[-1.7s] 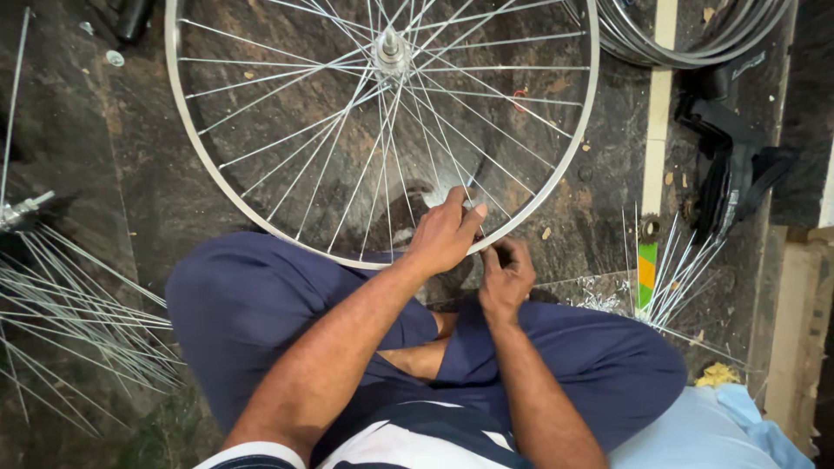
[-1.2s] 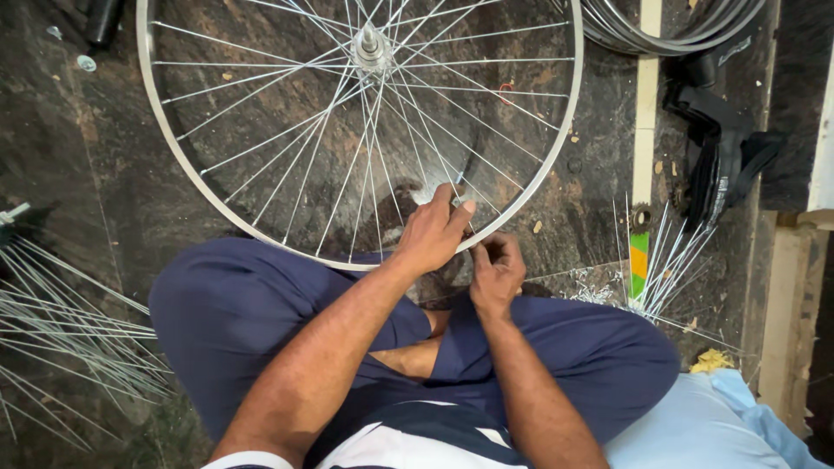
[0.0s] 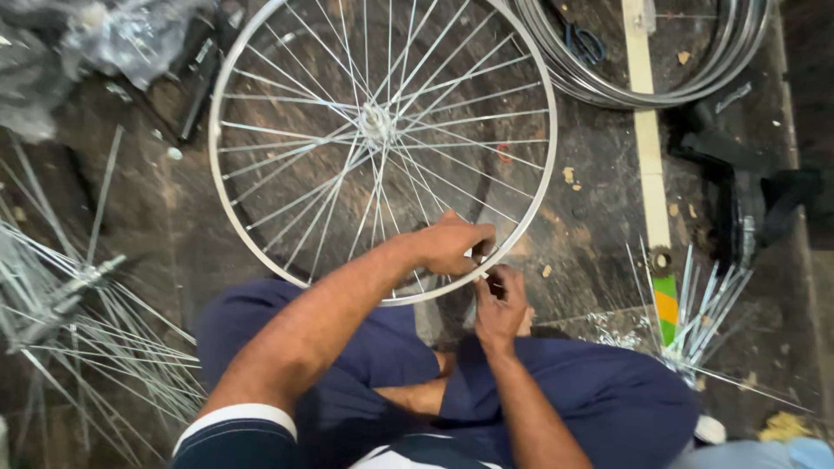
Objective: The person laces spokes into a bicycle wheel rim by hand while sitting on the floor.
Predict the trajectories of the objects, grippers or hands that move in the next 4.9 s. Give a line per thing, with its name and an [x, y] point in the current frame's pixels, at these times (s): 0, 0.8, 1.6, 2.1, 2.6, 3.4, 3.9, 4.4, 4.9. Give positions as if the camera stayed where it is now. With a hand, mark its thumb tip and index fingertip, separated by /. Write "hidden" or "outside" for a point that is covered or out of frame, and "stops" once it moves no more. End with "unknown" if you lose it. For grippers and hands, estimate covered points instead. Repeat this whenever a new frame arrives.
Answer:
spoked bicycle wheel: [379, 130] [398, 154] [410, 174] [455, 194] [387, 115] hidden hidden outside outside
bare silver wheel rim: [641, 26] [641, 26] [641, 26] [641, 26] [641, 26] outside outside outside outside
left hand: [477, 270]/[482, 251] [478, 265]/[489, 241] [462, 263]/[476, 250] [443, 277]/[443, 252] [353, 247]/[371, 228] [333, 161]/[329, 132] [328, 175]/[329, 157] [378, 199]/[374, 186] [563, 377]/[562, 316]
right hand: [478, 276]/[488, 269] [480, 266]/[491, 258] [478, 272]/[495, 255] [481, 266]/[478, 261] [487, 225]/[498, 213] [545, 12]/outside outside outside [816, 276]/[779, 253]

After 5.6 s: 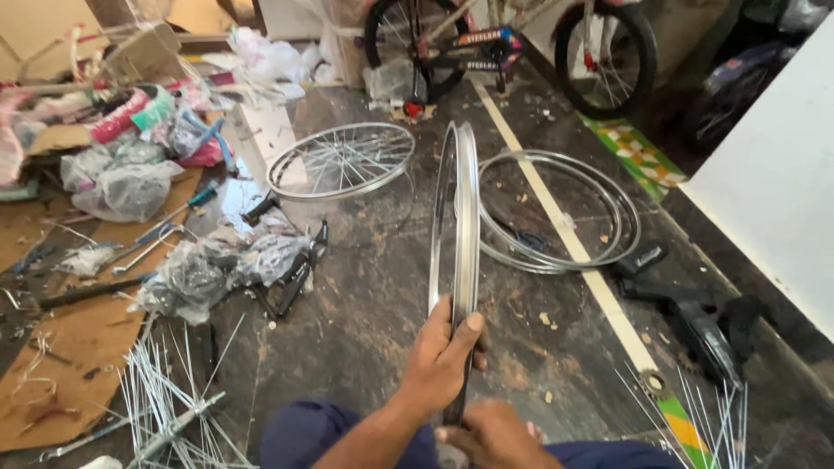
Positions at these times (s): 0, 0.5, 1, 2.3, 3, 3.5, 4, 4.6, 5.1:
bare silver wheel rim: [456, 267] [450, 267] [457, 259] [419, 282] [419, 281] [430, 294] [441, 312] stops
hub with loose spokes: [163, 430] [163, 430] [163, 430] [163, 430] [168, 385] [166, 345] [365, 265] [518, 269] [444, 299]
left hand: [476, 315]/[478, 321] [463, 316]/[467, 313] [467, 326]/[469, 329] [316, 327]/[303, 321] [171, 383]/[106, 394] [164, 318]/[120, 316] [308, 189]/[298, 169] [469, 205]/[465, 203] [426, 277]/[428, 282]
right hand: [444, 437]/[452, 430] [435, 432]/[441, 425] [446, 434]/[442, 407] [494, 348]/[523, 329] [456, 352]/[464, 327] [463, 349]/[471, 321] [459, 357]/[462, 310] [437, 357]/[437, 314] [444, 392]/[447, 399]

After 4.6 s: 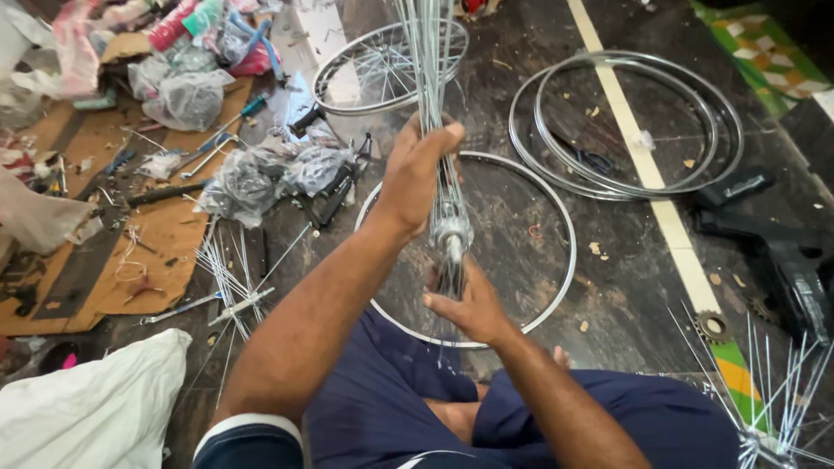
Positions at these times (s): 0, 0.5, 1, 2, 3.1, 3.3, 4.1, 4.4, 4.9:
hub with loose spokes: [450, 231] [458, 244] [478, 261] [477, 252] [481, 247] [479, 244] stops
left hand: [451, 132]/[451, 129] [456, 207]/[460, 212] [458, 246]/[457, 254] [473, 300]/[472, 292] [472, 295]/[470, 289] [471, 288]/[469, 275] [473, 284]/[465, 274] stops
right hand: [423, 305]/[435, 256] [460, 329]/[465, 335] [470, 334]/[477, 336] [481, 278]/[479, 278] [503, 266]/[506, 255] [475, 277]/[474, 279] [477, 254]/[480, 257] [482, 262]/[486, 258] [487, 265]/[490, 259]

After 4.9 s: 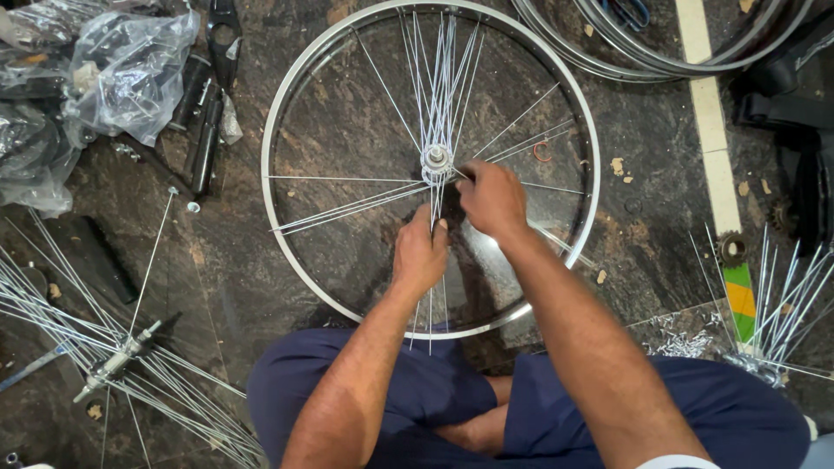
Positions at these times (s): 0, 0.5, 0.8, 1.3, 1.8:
left hand: [443, 222]/[439, 211] [443, 222]/[441, 212] [449, 222]/[448, 217] [460, 229]/[448, 204] [473, 242]/[437, 201]
right hand: [459, 186]/[460, 175] [447, 199]/[447, 197] [447, 198]/[445, 192] [459, 184]/[457, 197] [453, 141]/[459, 133]

